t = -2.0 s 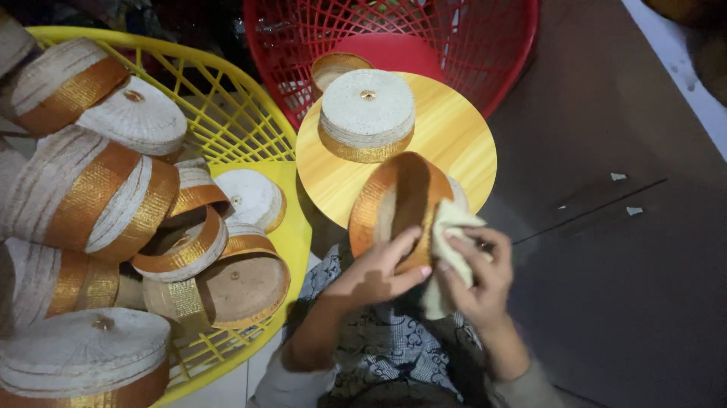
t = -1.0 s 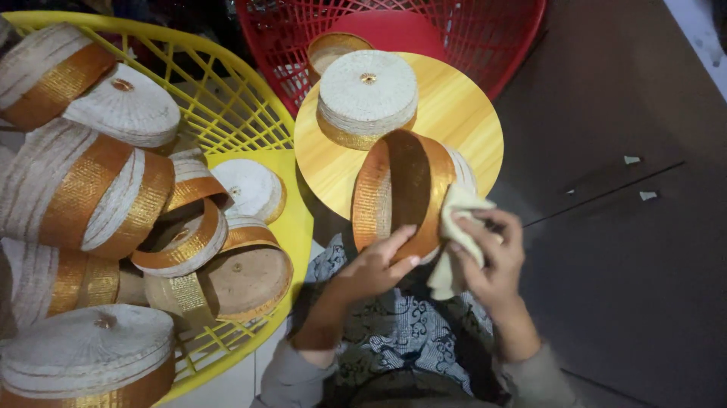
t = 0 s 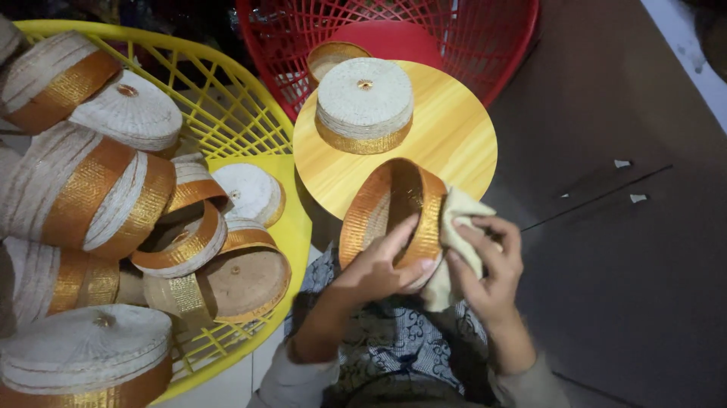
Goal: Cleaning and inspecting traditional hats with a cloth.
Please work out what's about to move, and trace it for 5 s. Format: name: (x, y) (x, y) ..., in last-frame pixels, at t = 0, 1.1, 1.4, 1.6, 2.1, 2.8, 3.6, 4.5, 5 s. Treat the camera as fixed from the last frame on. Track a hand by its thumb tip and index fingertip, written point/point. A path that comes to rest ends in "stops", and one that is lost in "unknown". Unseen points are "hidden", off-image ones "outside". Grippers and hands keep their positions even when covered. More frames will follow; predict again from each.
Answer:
white woven hat with gold band: (398, 221) (413, 217) (406, 217) (406, 219) (398, 221) (416, 211) (397, 219) (400, 205) (398, 194)
pale yellow cloth: (458, 236) (481, 226) (451, 252) (470, 238) (445, 254) (435, 247) (415, 237) (396, 214) (413, 191)
left hand: (430, 263)/(424, 216) (415, 284)/(421, 249) (427, 272)/(434, 232) (419, 285)/(434, 254) (424, 272)/(429, 222) (408, 254)/(411, 214) (373, 232)/(336, 191) (374, 223)/(349, 193) (379, 208)/(349, 177)
right hand: (456, 252)/(463, 225) (477, 238)/(487, 212) (443, 272)/(446, 243) (465, 256)/(471, 229) (437, 273)/(440, 246) (435, 272)/(429, 247) (412, 263)/(405, 234) (412, 231)/(397, 209) (423, 206)/(411, 183)

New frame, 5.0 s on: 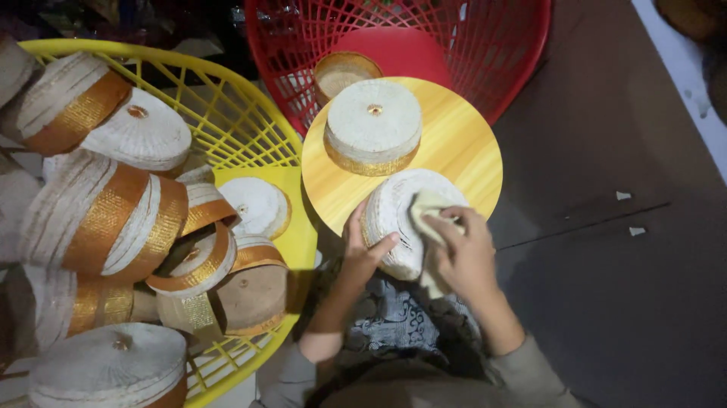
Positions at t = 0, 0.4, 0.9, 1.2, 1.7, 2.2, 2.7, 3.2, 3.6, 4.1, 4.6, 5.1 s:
white woven hat with gold band: (413, 222) (404, 213) (426, 215) (413, 227) (420, 219) (424, 217) (416, 223) (423, 214) (421, 219) (419, 217) (428, 218) (431, 223)
pale yellow cloth: (431, 227) (443, 212) (409, 228) (452, 214) (422, 227) (420, 230) (456, 215) (422, 223) (441, 215) (463, 222) (445, 237) (485, 228)
left hand: (395, 237)/(365, 201) (384, 227)/(353, 194) (396, 241)/(373, 204) (396, 240)/(375, 208) (396, 239)/(372, 208) (399, 238)/(369, 204) (397, 236)/(370, 206) (396, 234)/(368, 203) (401, 233)/(375, 203) (394, 227)/(373, 200) (398, 230)/(374, 205) (418, 269)/(389, 234)
right hand: (440, 241)/(429, 219) (452, 231)/(436, 211) (421, 253)/(402, 226) (460, 232)/(448, 207) (435, 250)/(418, 226) (434, 251)/(420, 226) (462, 234)/(455, 209) (426, 245)/(416, 229) (448, 235)/(440, 212) (466, 240)/(459, 215) (452, 263)/(440, 239) (482, 247)/(482, 224)

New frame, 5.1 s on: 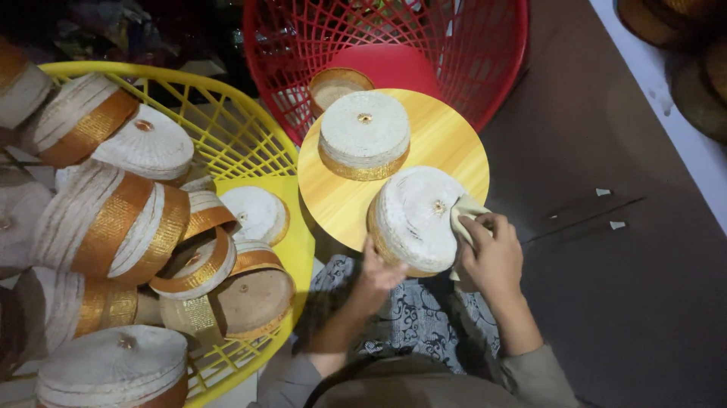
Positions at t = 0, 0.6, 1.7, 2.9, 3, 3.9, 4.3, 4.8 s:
white woven hat with gold band: (418, 221) (425, 215) (411, 214) (393, 236) (394, 238) (396, 243) (410, 244) (416, 241)
pale yellow cloth: (465, 221) (457, 233) (428, 233) (443, 178) stops
left hand: (407, 266)/(379, 233) (406, 247)/(369, 223) (380, 242)/(369, 230) (420, 250)/(415, 219) (418, 257)/(415, 227) (412, 223)/(411, 225) (395, 212)/(385, 221) (385, 209)/(384, 207)
right hand: (464, 240)/(463, 218) (462, 259)/(452, 235) (431, 261)/(421, 238) (419, 227)/(406, 204) (434, 227)/(431, 221) (415, 230)/(421, 221) (446, 201)/(451, 214) (457, 201)/(462, 217)

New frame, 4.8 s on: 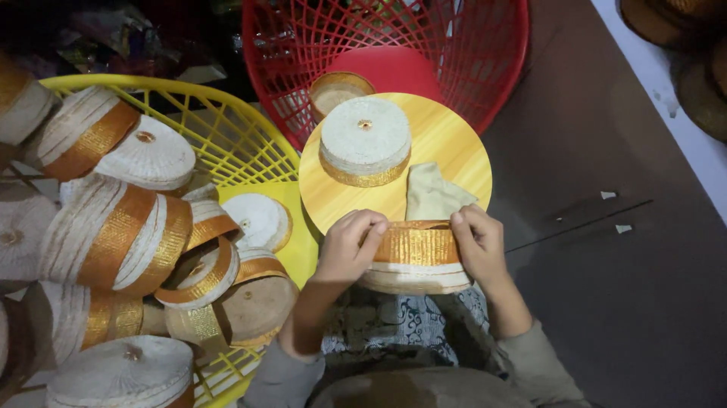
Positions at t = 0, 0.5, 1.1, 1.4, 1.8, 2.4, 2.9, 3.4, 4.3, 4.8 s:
left hand: (382, 225)/(381, 223) (406, 240)/(409, 221) (413, 250)/(414, 240) (411, 248)/(412, 239) (413, 247)/(411, 238) (420, 257)/(414, 239) (424, 265)/(421, 246) (414, 254)/(417, 238) (415, 253)/(410, 243) (412, 247)/(406, 240)
right hand: (455, 214)/(461, 229) (440, 232)/(439, 226) (434, 239)/(434, 238) (432, 241)/(436, 237) (434, 238)/(435, 233) (435, 238)/(436, 235) (438, 244)/(437, 241) (436, 242)/(435, 235) stops

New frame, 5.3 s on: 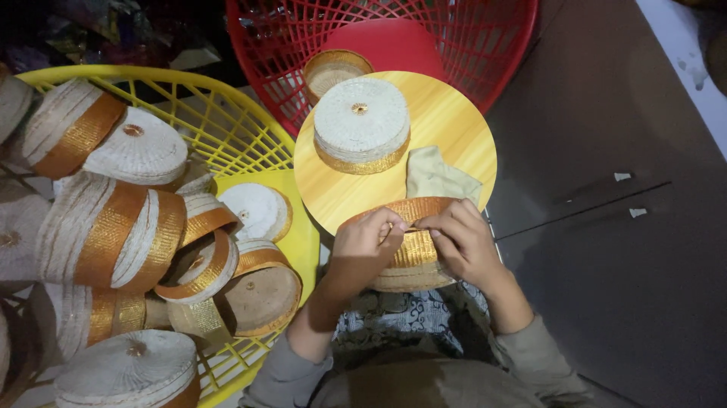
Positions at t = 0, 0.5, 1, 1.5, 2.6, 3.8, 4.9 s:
white woven hat with gold band: (407, 244) (406, 244) (407, 245) (408, 245) (413, 240) (420, 237) (424, 233)
left hand: (403, 226)/(397, 224) (412, 234)/(404, 221) (417, 241)/(410, 227) (418, 240)/(416, 224) (428, 300)/(429, 226) (408, 286)/(403, 221) (410, 272)/(400, 211)
right hand: (433, 231)/(423, 225) (437, 231)/(425, 224) (441, 229)/(431, 224) (440, 228)/(432, 224) (453, 229)/(448, 226) (452, 229)/(449, 221) (460, 229)/(455, 222)

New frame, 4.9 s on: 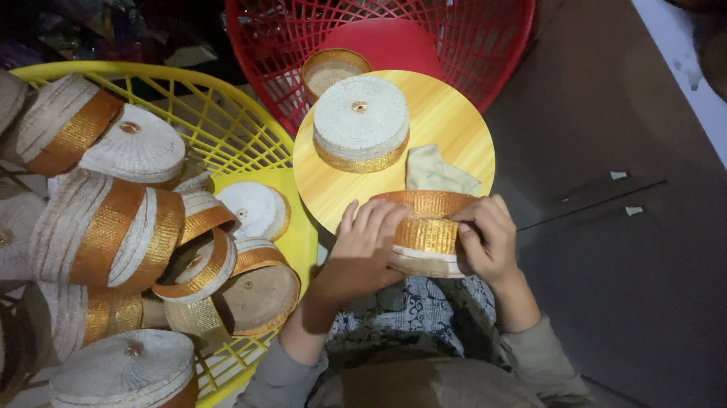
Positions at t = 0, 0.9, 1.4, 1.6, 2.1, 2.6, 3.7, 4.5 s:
white woven hat with gold band: (425, 232) (429, 231) (410, 214) (410, 203) (413, 220) (413, 220) (413, 220) hidden
white woven hat with gold band: (360, 124) (360, 124) (360, 124) (360, 124) (360, 124) (368, 123) (415, 197) (407, 204)
left hand: (413, 270)/(404, 210) (421, 281)/(415, 206) (369, 233)/(354, 193) (367, 211)/(358, 189) (353, 177)/(322, 155) (359, 157)/(326, 136) (392, 239)/(332, 196) (389, 248)/(347, 218)
right hand: (464, 228)/(458, 221) (462, 233)/(462, 231) (472, 184)/(458, 180) (475, 184)/(459, 175) (436, 159)/(445, 137) (404, 128)/(411, 102) (466, 200)/(492, 138) (450, 183)/(462, 138)

